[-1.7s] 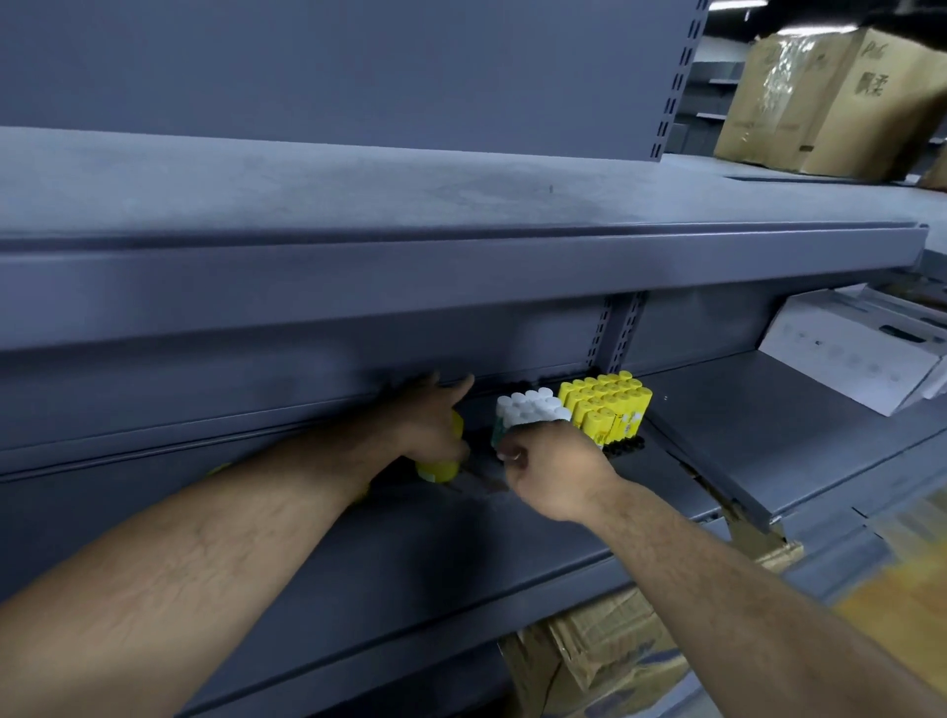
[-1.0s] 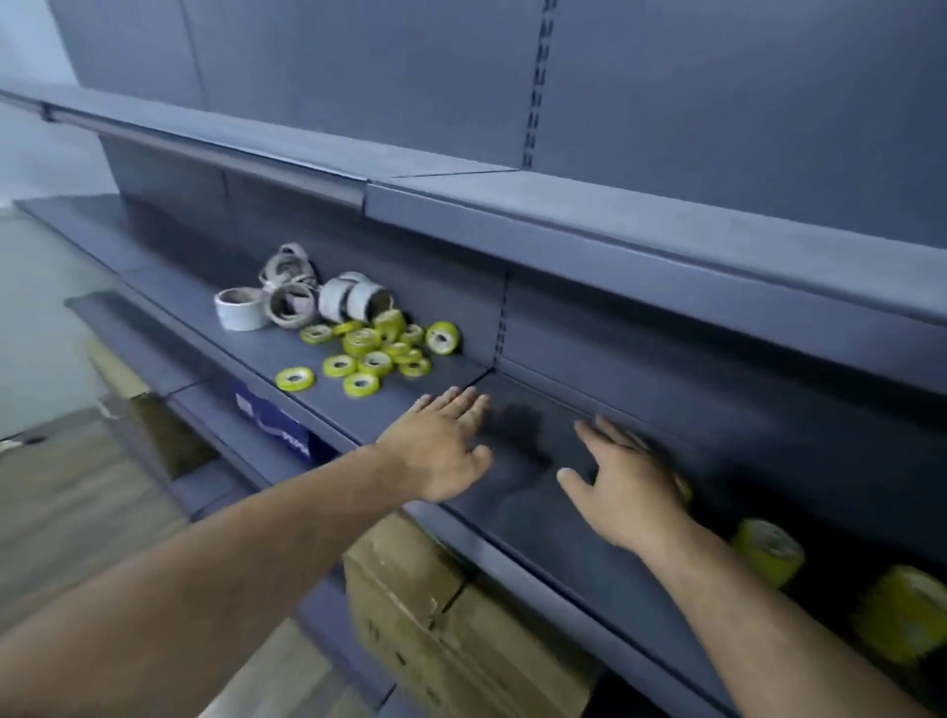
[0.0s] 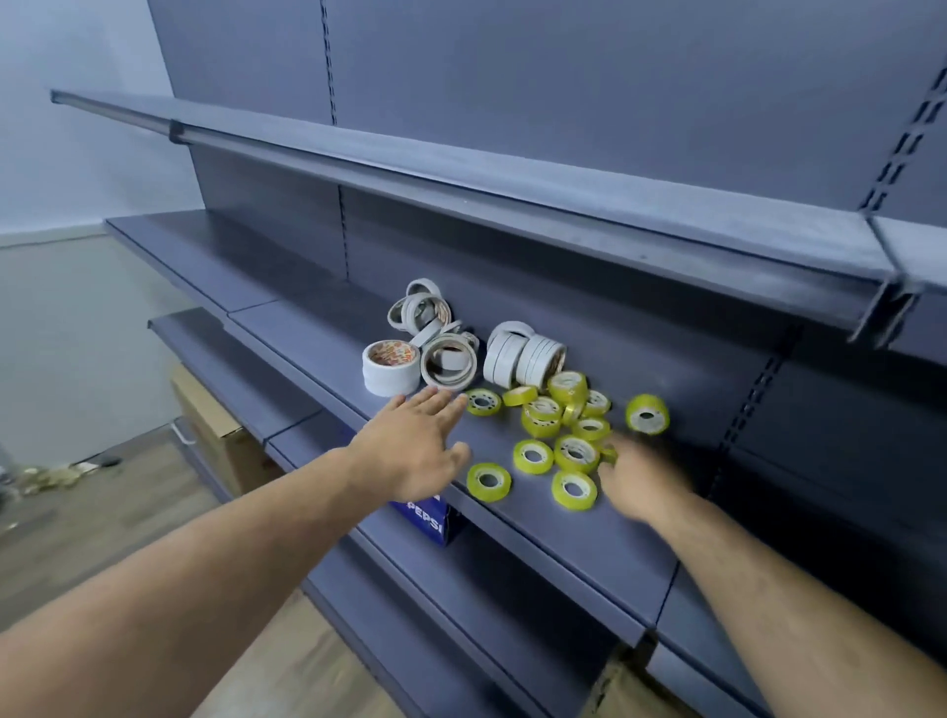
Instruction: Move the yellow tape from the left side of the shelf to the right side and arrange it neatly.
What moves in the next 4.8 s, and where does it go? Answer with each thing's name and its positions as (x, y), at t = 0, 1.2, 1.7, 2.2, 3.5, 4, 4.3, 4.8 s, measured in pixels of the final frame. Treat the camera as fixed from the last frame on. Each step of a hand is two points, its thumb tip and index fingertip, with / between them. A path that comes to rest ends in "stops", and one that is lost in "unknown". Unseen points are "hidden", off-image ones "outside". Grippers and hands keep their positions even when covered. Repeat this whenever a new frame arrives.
small yellow tape roll: (533, 456) (513, 424) (506, 419) (510, 423) outside outside outside outside
pair of thin yellow tape rolls: (576, 453) (572, 446) (572, 439) (577, 440) outside outside outside outside
left hand: (467, 439)/(467, 389) (517, 427)/(520, 415) (508, 426)/(499, 422) (511, 431)/(512, 423) outside outside outside outside
right hand: (607, 469)/(605, 468) (543, 443)/(583, 439) (550, 449)/(579, 427) (550, 446)/(589, 413) outside outside outside outside

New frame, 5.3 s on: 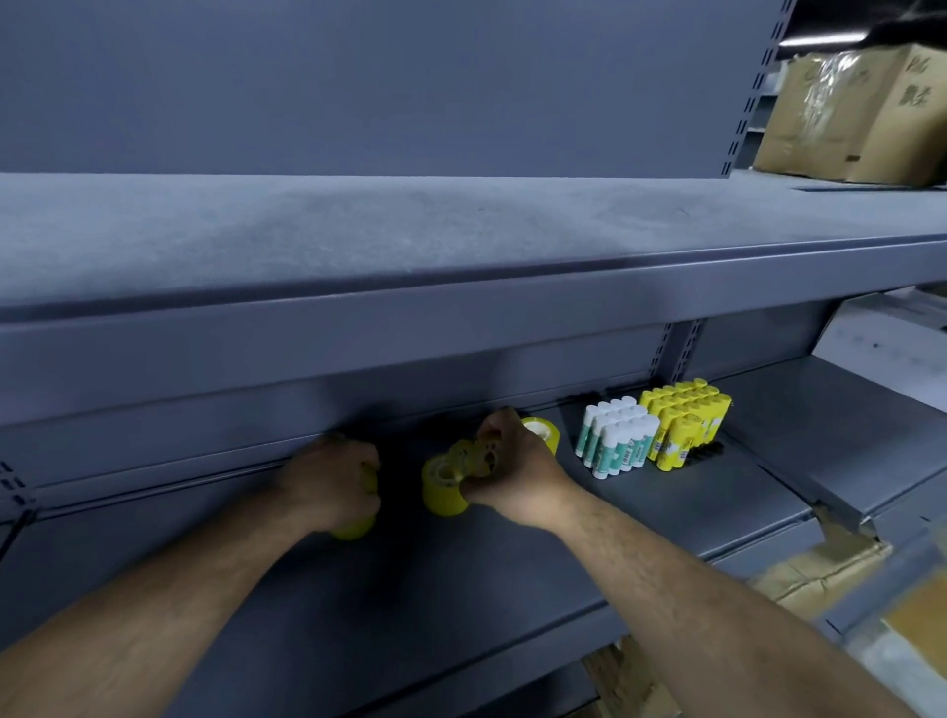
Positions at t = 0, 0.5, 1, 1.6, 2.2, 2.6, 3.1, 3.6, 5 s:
small yellow tape roll: (367, 480) (367, 486) (359, 486) (350, 485) stops
pair of thin yellow tape rolls: (475, 457) (470, 456) (464, 455) (435, 464) (424, 470) (424, 476) (421, 479) (420, 477) (402, 513)
left hand: (374, 494)/(383, 468) (363, 502)/(370, 493) (358, 511)/(371, 496) (345, 477)/(335, 426) (314, 491)/(307, 440) (307, 504)/(306, 453) (293, 514)/(293, 466) (289, 516)/(290, 463) outside
right hand: (464, 486)/(479, 439) (460, 484)/(476, 436) (458, 486)/(474, 437) (441, 482)/(431, 432) (427, 498)/(410, 454) (433, 507)/(410, 474) (443, 508)/(417, 483) (431, 526)/(418, 477) (126, 670)/(169, 575)

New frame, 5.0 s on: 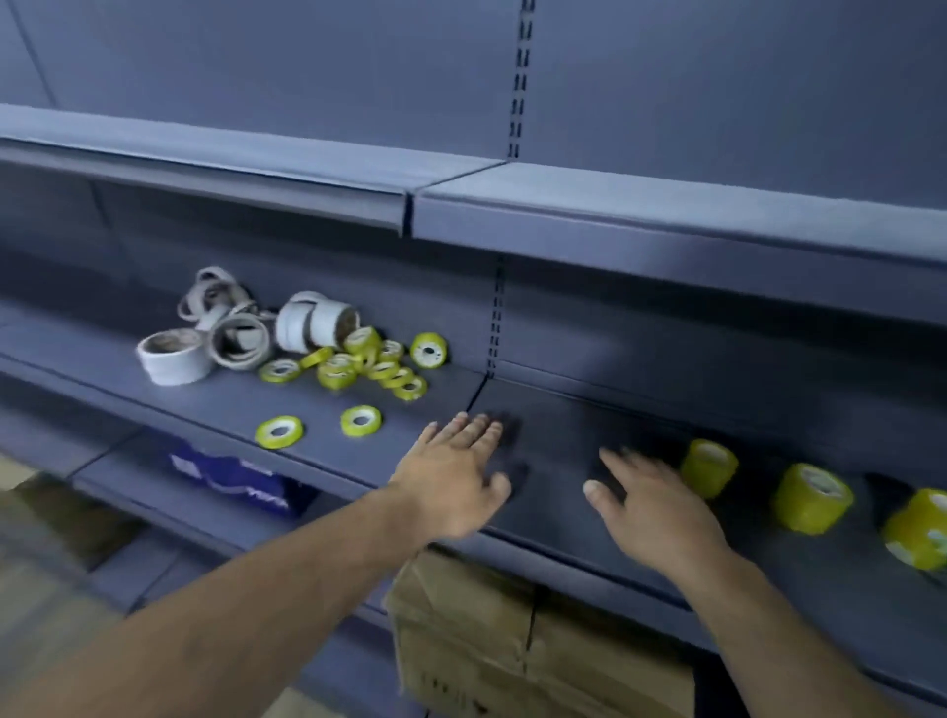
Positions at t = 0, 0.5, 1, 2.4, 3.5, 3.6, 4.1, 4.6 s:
small yellow tape roll: (361, 420) (361, 420) (361, 420) (311, 382) (307, 385) (306, 385) (307, 387) (358, 375)
thin yellow tape roll: hidden (365, 358) (365, 358) (365, 358) (354, 384) (358, 385) (388, 374) (435, 406)
left hand: (500, 468)/(494, 415) (247, 432)/(254, 387) (238, 396)/(250, 365) (299, 390)/(322, 367) (296, 390)/(316, 368) (295, 390)/(316, 369) (297, 393)/(316, 369) (342, 388)/(369, 351)
right hand: (586, 476)/(600, 441) (354, 433)/(381, 399) (386, 405)/(389, 397) (408, 378)/(397, 371) (330, 395)/(348, 372) (331, 397)/(350, 360) (349, 378)/(380, 344) (383, 405)/(429, 370)

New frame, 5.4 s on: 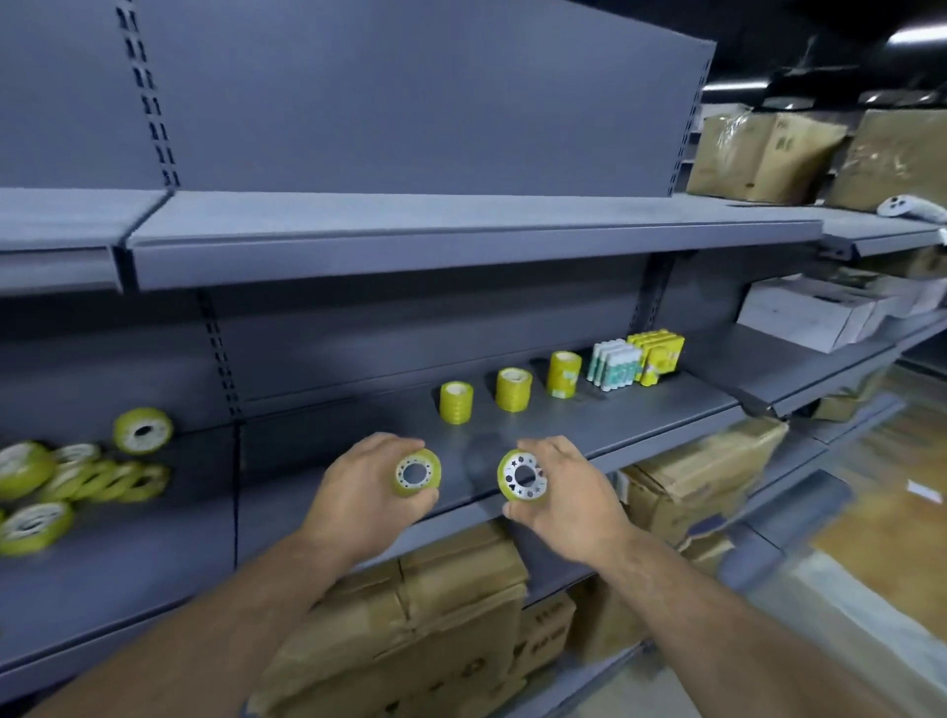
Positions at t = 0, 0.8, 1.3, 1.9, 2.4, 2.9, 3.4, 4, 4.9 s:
small yellow tape roll: (416, 471) (463, 377) (465, 378) hidden hidden hidden hidden hidden hidden
thin yellow tape roll: (522, 475) (554, 387) (542, 366) (537, 367) (510, 368) (509, 371) stops
left hand: (429, 494)/(421, 449) (474, 381)/(467, 358) (475, 384)/(463, 373) (466, 403)/(474, 387) (464, 405)/(471, 392) stops
right hand: (501, 502)/(517, 437) (538, 406)/(551, 364) (533, 386)/(535, 346) (529, 386)/(522, 349) (505, 387)/(498, 361) (506, 387)/(502, 368) (509, 390)/(501, 374) (516, 400)/(491, 379) (518, 399)/(494, 380)

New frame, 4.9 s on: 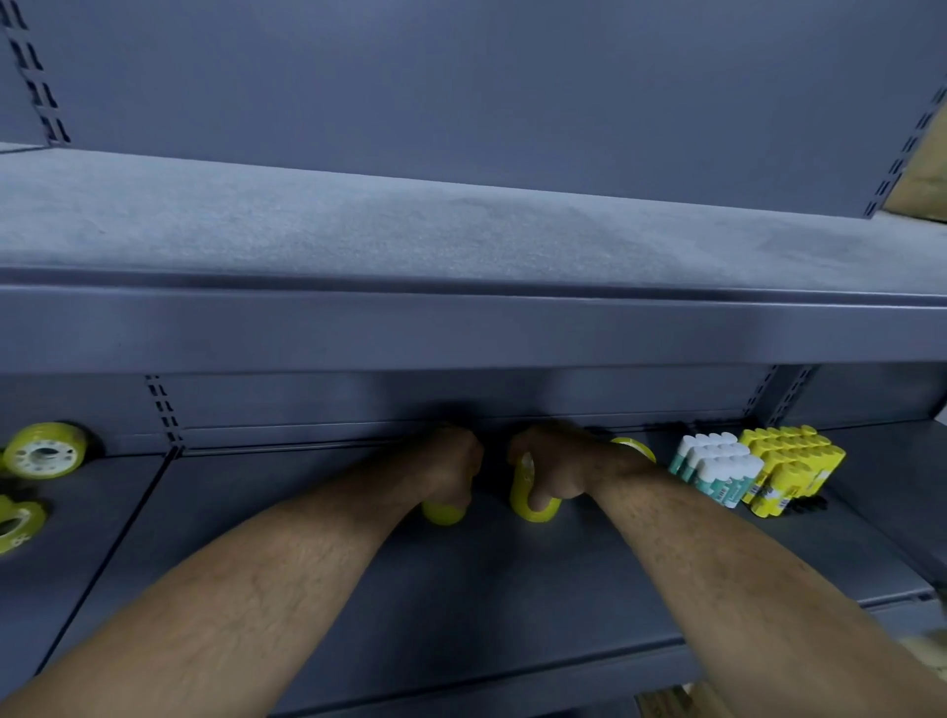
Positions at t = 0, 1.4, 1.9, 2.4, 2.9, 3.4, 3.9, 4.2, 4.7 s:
left hand: (449, 500)/(467, 480) outside outside outside outside outside outside outside outside
right hand: (538, 509)/(513, 464) (209, 594)/(222, 520) outside outside outside outside outside outside outside

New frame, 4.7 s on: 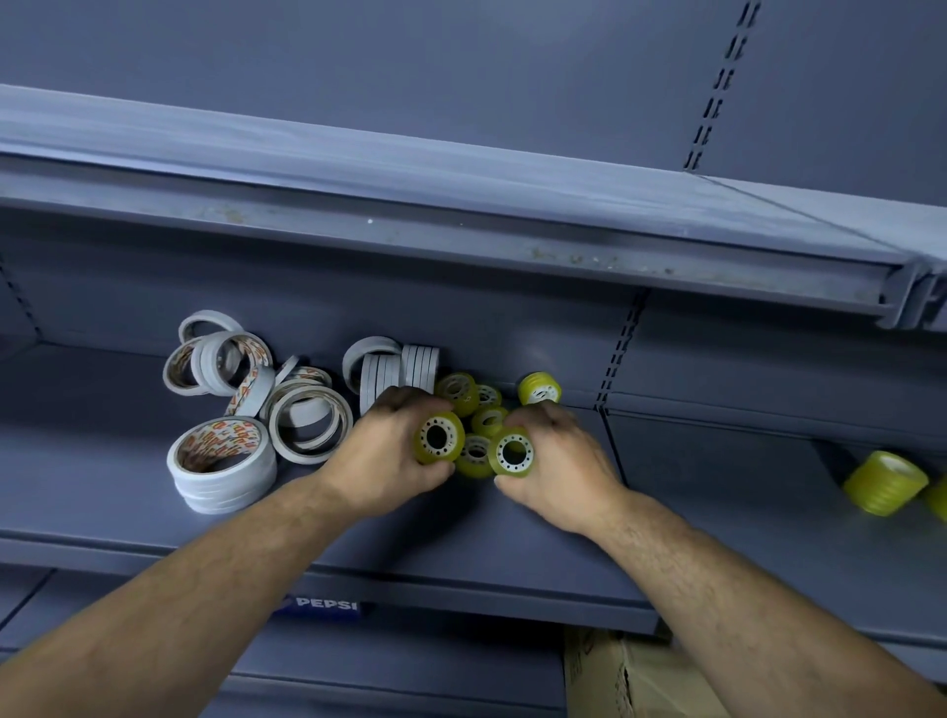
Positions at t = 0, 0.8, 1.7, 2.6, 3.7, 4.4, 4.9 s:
small yellow tape roll: (438, 437) (463, 436) (674, 512) outside outside hidden hidden
small yellow tape roll: (512, 452) (534, 450) (741, 546) outside outside outside outside
left hand: (448, 466)/(448, 407) (477, 448)/(487, 401) (663, 539)/(687, 496) outside outside outside outside
right hand: (498, 472)/(505, 420) (516, 471)/(529, 421) (719, 574)/(753, 523) outside outside outside outside

